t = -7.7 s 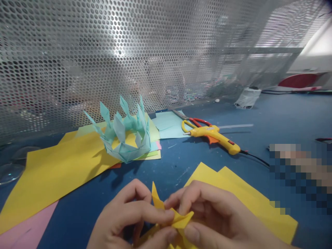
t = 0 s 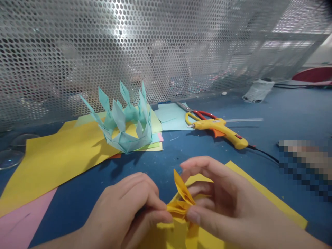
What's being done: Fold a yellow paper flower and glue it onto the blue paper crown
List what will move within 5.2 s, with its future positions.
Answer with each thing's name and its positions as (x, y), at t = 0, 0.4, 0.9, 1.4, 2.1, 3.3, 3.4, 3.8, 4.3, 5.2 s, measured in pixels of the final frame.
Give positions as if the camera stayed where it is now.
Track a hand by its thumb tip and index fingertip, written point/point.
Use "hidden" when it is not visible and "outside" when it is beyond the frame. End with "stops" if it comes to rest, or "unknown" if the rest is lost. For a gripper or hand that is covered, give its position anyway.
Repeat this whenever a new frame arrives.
folded yellow paper flower: (181, 206) (181, 205) (179, 216) (172, 199) (167, 196) (175, 214) (173, 213) (173, 212) (181, 220) (180, 224)
left hand: (169, 207)/(159, 219) (166, 207)/(168, 214) (180, 214)/(177, 212) (157, 164)/(156, 187) (178, 210)/(172, 185) (192, 217)/(188, 182) (188, 219)/(188, 184) (181, 225)/(182, 220) (179, 212)/(179, 220) (172, 208)/(182, 210)
right hand: (175, 219)/(181, 179) (176, 224)/(178, 178) (175, 205)/(174, 188) (182, 178)/(187, 186) (181, 202)/(194, 200) (189, 218)/outside (188, 218)/outside (194, 219)/(189, 234) (196, 205)/(196, 222) (201, 206)/(176, 220)

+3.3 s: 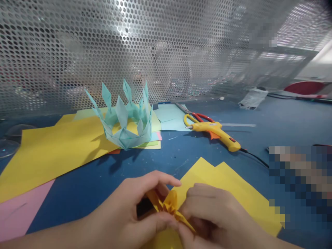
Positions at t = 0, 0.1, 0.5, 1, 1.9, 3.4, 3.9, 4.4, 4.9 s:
folded yellow paper flower: (169, 207) (167, 206) (168, 205) (175, 212) (175, 215) (182, 243) (179, 244) (178, 242) (183, 246)
left hand: (185, 210)/(183, 178) (182, 211)/(183, 181) (175, 217)/(176, 212) (174, 204)/(173, 211) (168, 201)/(177, 203) (183, 239)/(175, 246) (182, 230)/(175, 233) (181, 235)/(172, 229) (178, 231)/(179, 241)
right hand: (182, 211)/(202, 243) (181, 211)/(193, 240) (186, 212)/(182, 225) (190, 199)/(189, 213) (194, 200)/(171, 211) (225, 239)/(177, 223) (215, 217)/(186, 230) (180, 201)/(176, 227) (189, 212)/(191, 233)

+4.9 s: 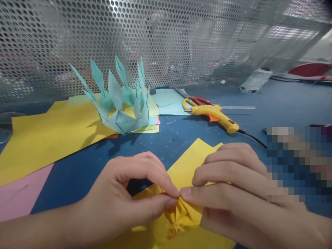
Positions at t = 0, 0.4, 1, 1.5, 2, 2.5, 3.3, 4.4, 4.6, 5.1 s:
folded yellow paper flower: (181, 212) (183, 208) (183, 208) (183, 212) (182, 199) (178, 197) (171, 181) (175, 196) (173, 197) (174, 188)
left hand: (177, 201)/(177, 208) (173, 189)/(179, 203) (173, 195)/(169, 206) (173, 196)/(184, 205) (172, 193)/(182, 202) (164, 189)/(177, 199) (167, 181)/(175, 166) (168, 199)/(176, 194) (171, 200)/(178, 200) (171, 194)/(180, 195)
right hand: (187, 183)/(189, 201) (192, 177)/(189, 197) (191, 173)/(184, 200) (180, 195)/(181, 199) (190, 188)/(190, 201) (189, 182)/(190, 191) (173, 177)/(173, 182) (191, 179)/(183, 203) (186, 183)/(178, 204) (186, 180)/(181, 196)

